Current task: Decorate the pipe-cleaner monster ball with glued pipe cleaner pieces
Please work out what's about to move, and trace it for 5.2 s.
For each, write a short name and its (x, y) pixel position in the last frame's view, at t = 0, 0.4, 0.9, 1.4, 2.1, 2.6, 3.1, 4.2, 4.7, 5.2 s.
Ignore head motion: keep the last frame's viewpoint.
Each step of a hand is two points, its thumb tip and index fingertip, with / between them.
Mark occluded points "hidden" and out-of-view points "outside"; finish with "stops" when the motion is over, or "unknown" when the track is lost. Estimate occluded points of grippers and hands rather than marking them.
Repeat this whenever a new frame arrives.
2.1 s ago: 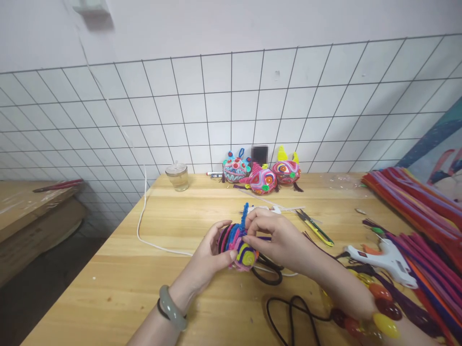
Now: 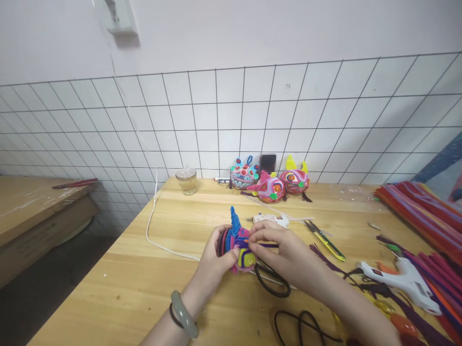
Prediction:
multicolored pipe-cleaner monster ball with blue ears: (237, 248) (237, 249) (212, 228) (200, 223) (199, 221) (208, 226) (215, 232) (225, 243) (224, 243) (221, 233)
black scissors: (271, 278) (271, 278) (271, 278) (271, 278) (263, 239) (256, 259) (252, 255) (253, 260) (255, 257) (264, 259)
purple pipe cleaner: (267, 246) (261, 245) (229, 196) (211, 187) (209, 189) (229, 198) (249, 208) (273, 217) (252, 219) (262, 223)
left hand: (240, 245)/(234, 228) (240, 246)/(234, 229) (206, 220)/(208, 215) (193, 215)/(199, 210) (192, 216)/(191, 210) (203, 220)/(201, 211) (216, 225)/(214, 216) (229, 236)/(227, 225) (227, 233)/(225, 225) (216, 230)/(214, 215)
right hand: (250, 244)/(247, 252) (255, 248)/(246, 248) (286, 212)/(282, 215) (286, 230)/(288, 237) (260, 251)/(251, 230) (249, 263)/(245, 243) (249, 256)/(241, 234) (248, 255)/(246, 246) (246, 252)/(246, 249) (272, 253)/(270, 262)

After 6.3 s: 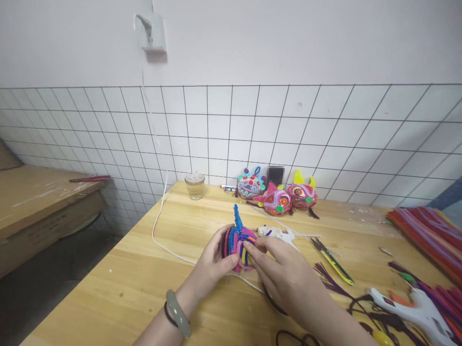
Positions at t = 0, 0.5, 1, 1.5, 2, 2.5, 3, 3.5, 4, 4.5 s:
left hand: (238, 254)/(235, 227) (240, 255)/(235, 227) (241, 255)/(235, 229) (234, 241)/(232, 231) (235, 245)/(234, 231) (241, 253)/(236, 229) (238, 246)/(236, 229) (230, 239)/(237, 230) (241, 247)/(236, 231) (237, 244)/(233, 230)
right hand: (256, 257)/(246, 249) (256, 258)/(243, 247) (250, 259)/(243, 252) (246, 262)/(236, 253) (249, 259)/(239, 249) (254, 257)/(241, 241) (253, 257)/(241, 246) (251, 256)/(246, 249) (250, 257)/(244, 245) (255, 253)/(245, 230)

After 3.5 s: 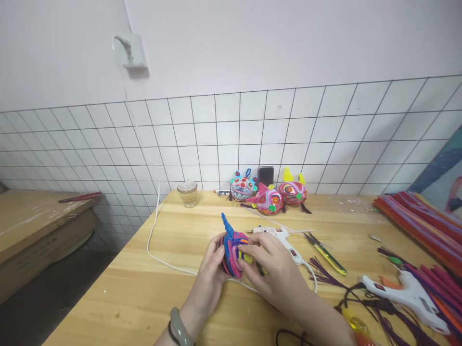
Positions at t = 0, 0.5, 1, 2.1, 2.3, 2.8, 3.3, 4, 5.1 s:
multicolored pipe-cleaner monster ball with blue ears: (235, 253) (233, 252) (231, 249) (229, 248) (229, 251) (230, 251) (219, 246) (226, 243) (233, 247)
left hand: (222, 245)/(230, 234) (233, 251)/(228, 235) (229, 248)/(226, 235) (214, 245)/(226, 232) (209, 242)/(221, 229) (213, 241)/(229, 232) (204, 234)/(219, 229) (204, 235)/(229, 228) (225, 244)/(228, 228)
right hand: (244, 259)/(238, 252) (243, 260)/(236, 249) (246, 256)/(235, 234) (244, 260)/(239, 231) (237, 274)/(237, 233) (241, 271)/(235, 233) (242, 276)/(238, 230) (241, 263)/(241, 228) (244, 262)/(240, 229)

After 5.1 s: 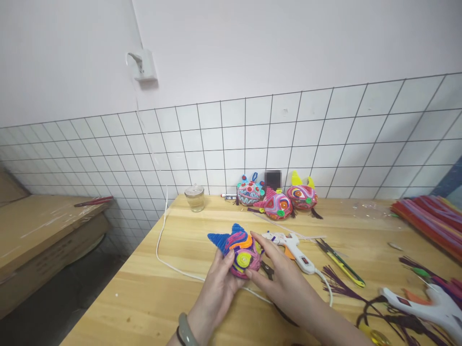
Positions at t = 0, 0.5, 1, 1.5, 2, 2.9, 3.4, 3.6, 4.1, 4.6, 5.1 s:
multicolored pipe-cleaner monster ball with blue ears: (241, 254) (234, 249) (209, 234) (187, 227) (192, 231) (193, 230) (197, 233) (198, 235) (209, 239) (211, 241) (217, 242)
purple pipe cleaner: (247, 263) (247, 263) (247, 263) (247, 263) (247, 263) (247, 263) (245, 252) (242, 243) (247, 286) (216, 305) (217, 302)
left hand: (234, 250)/(236, 234) (224, 244)/(231, 231) (203, 232)/(204, 222) (177, 223)/(183, 215) (178, 227)/(189, 218) (179, 226)/(188, 217) (182, 229)/(194, 220) (182, 230)/(195, 220) (198, 234)/(207, 225) (203, 235)/(214, 232) (211, 238)/(227, 234)
right hand: (253, 269)/(248, 235) (264, 249)/(265, 219) (348, 209)/(342, 227) (292, 236)/(296, 259) (232, 259)/(232, 267) (247, 251)/(240, 255) (232, 257)/(233, 267) (243, 234)/(238, 240) (238, 249)/(234, 241) (220, 262)/(224, 269) (221, 259)/(225, 268)

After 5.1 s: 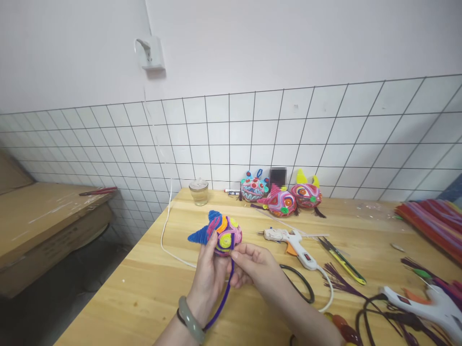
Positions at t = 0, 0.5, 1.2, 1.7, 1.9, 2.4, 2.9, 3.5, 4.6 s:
purple pipe cleaner: (227, 291) (236, 295) (239, 293) (239, 293) (239, 292) (233, 292) stops
left hand: (218, 231)/(233, 228) (219, 231)/(235, 228) (210, 229)/(229, 224) (209, 230)/(229, 225) (208, 229)/(229, 223) (206, 223)/(230, 223) (206, 223)/(230, 224) (219, 228)/(226, 224) (219, 228)/(227, 225)
right hand: (229, 251)/(231, 260) (232, 246)/(236, 261) (234, 243)/(238, 261) (233, 244)/(238, 262) (233, 245)/(237, 262) (228, 250)/(233, 264) stops

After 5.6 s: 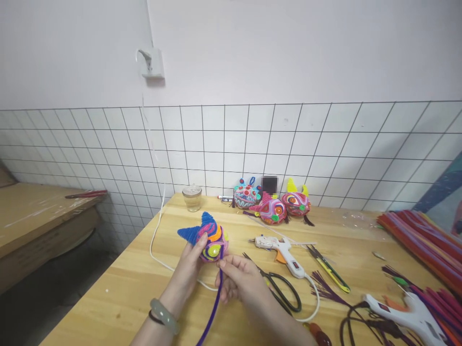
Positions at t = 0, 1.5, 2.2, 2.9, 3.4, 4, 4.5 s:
multicolored pipe-cleaner monster ball with blue ears: (211, 242) (215, 254) (221, 255) (222, 253) (223, 253) (226, 245) (236, 234)
purple pipe cleaner: (217, 301) (214, 314) stops
left hand: (208, 233)/(216, 229) (202, 236)/(216, 234) (206, 238)/(227, 240) (216, 244)/(225, 238) (205, 236)/(226, 236) (200, 231)/(223, 230) (179, 227)/(192, 221)
right hand: (217, 258)/(219, 271) (236, 252)/(236, 238) (228, 269)/(221, 242) (226, 273)/(220, 243) (223, 274)/(224, 241) (223, 265)/(231, 233) (235, 246)/(242, 221)

